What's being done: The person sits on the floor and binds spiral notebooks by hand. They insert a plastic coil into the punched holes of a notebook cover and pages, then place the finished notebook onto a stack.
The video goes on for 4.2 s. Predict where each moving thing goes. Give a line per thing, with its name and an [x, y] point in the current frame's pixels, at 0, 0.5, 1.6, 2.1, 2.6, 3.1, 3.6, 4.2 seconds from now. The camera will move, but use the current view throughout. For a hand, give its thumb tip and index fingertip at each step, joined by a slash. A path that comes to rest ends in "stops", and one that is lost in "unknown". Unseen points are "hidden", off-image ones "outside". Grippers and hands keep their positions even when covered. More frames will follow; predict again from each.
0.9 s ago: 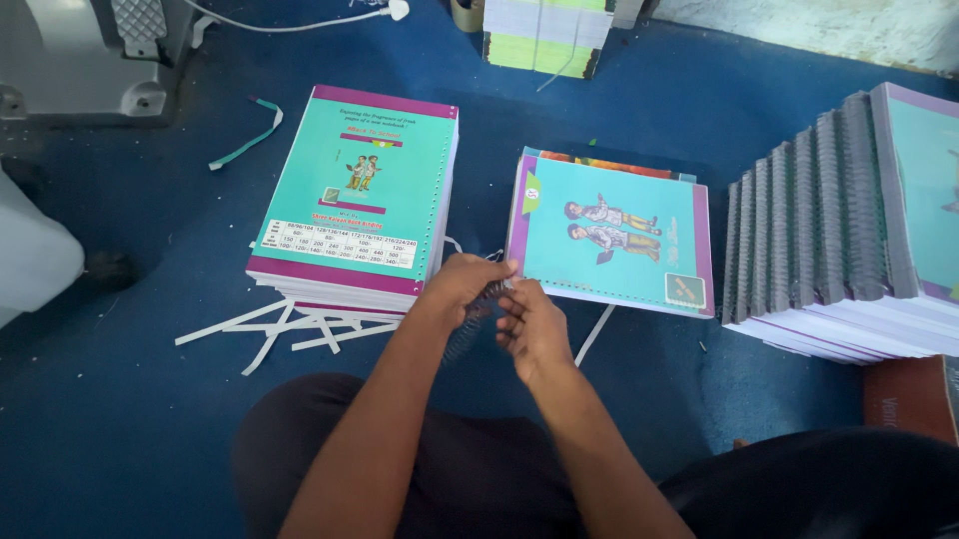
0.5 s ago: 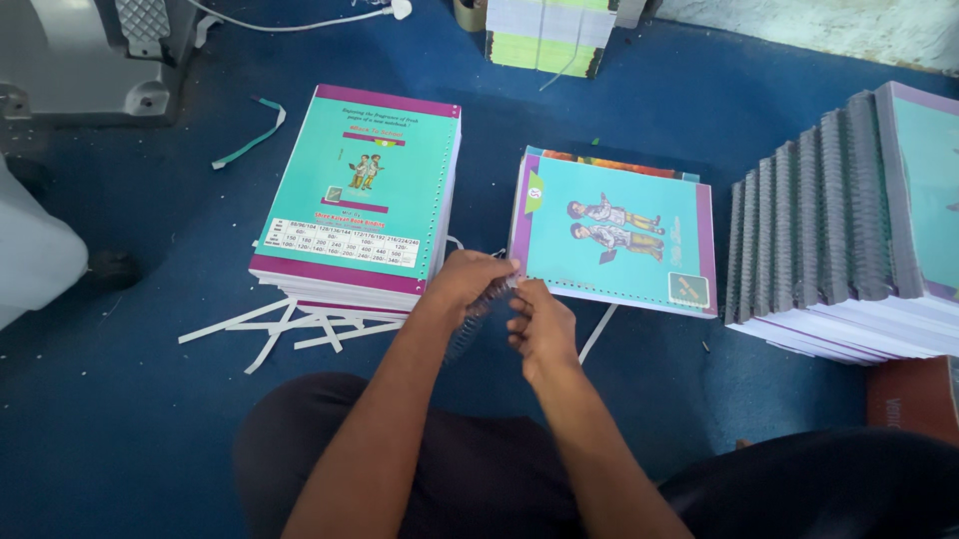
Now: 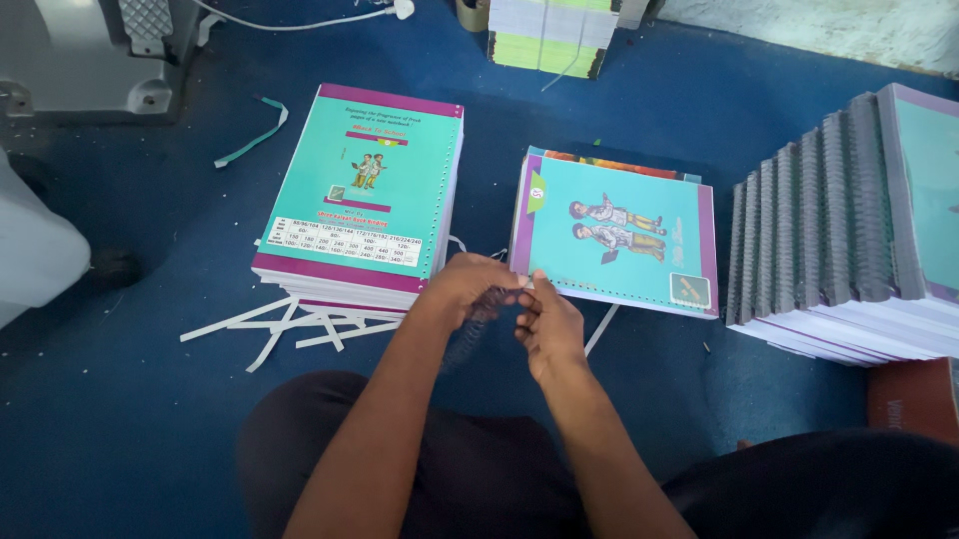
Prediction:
left hand: [524, 280]/[517, 281] [520, 269]/[516, 281] [520, 265]/[519, 282] [519, 262]/[523, 277] [522, 266]/[522, 281] [509, 281]/[493, 261] [507, 271]/[499, 264] [502, 272]/[499, 270]
right hand: [540, 275]/[525, 291] [534, 274]/[517, 292] [523, 282]/[513, 290] [526, 269]/[518, 287] [529, 283]/[516, 291] [525, 281]/[513, 280] [523, 285]/[522, 285] [526, 291]/[517, 294]

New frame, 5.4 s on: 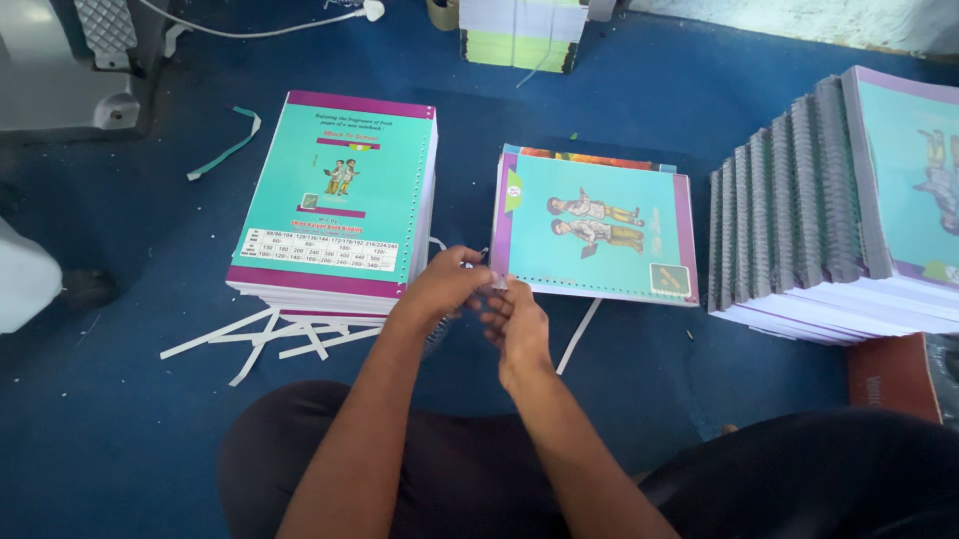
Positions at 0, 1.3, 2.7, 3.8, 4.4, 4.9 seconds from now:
left hand: [491, 276]/[480, 262] [493, 282]/[482, 260] [504, 265]/[504, 277] [497, 266]/[493, 275] [490, 289]/[483, 255] [506, 273]/[501, 275]

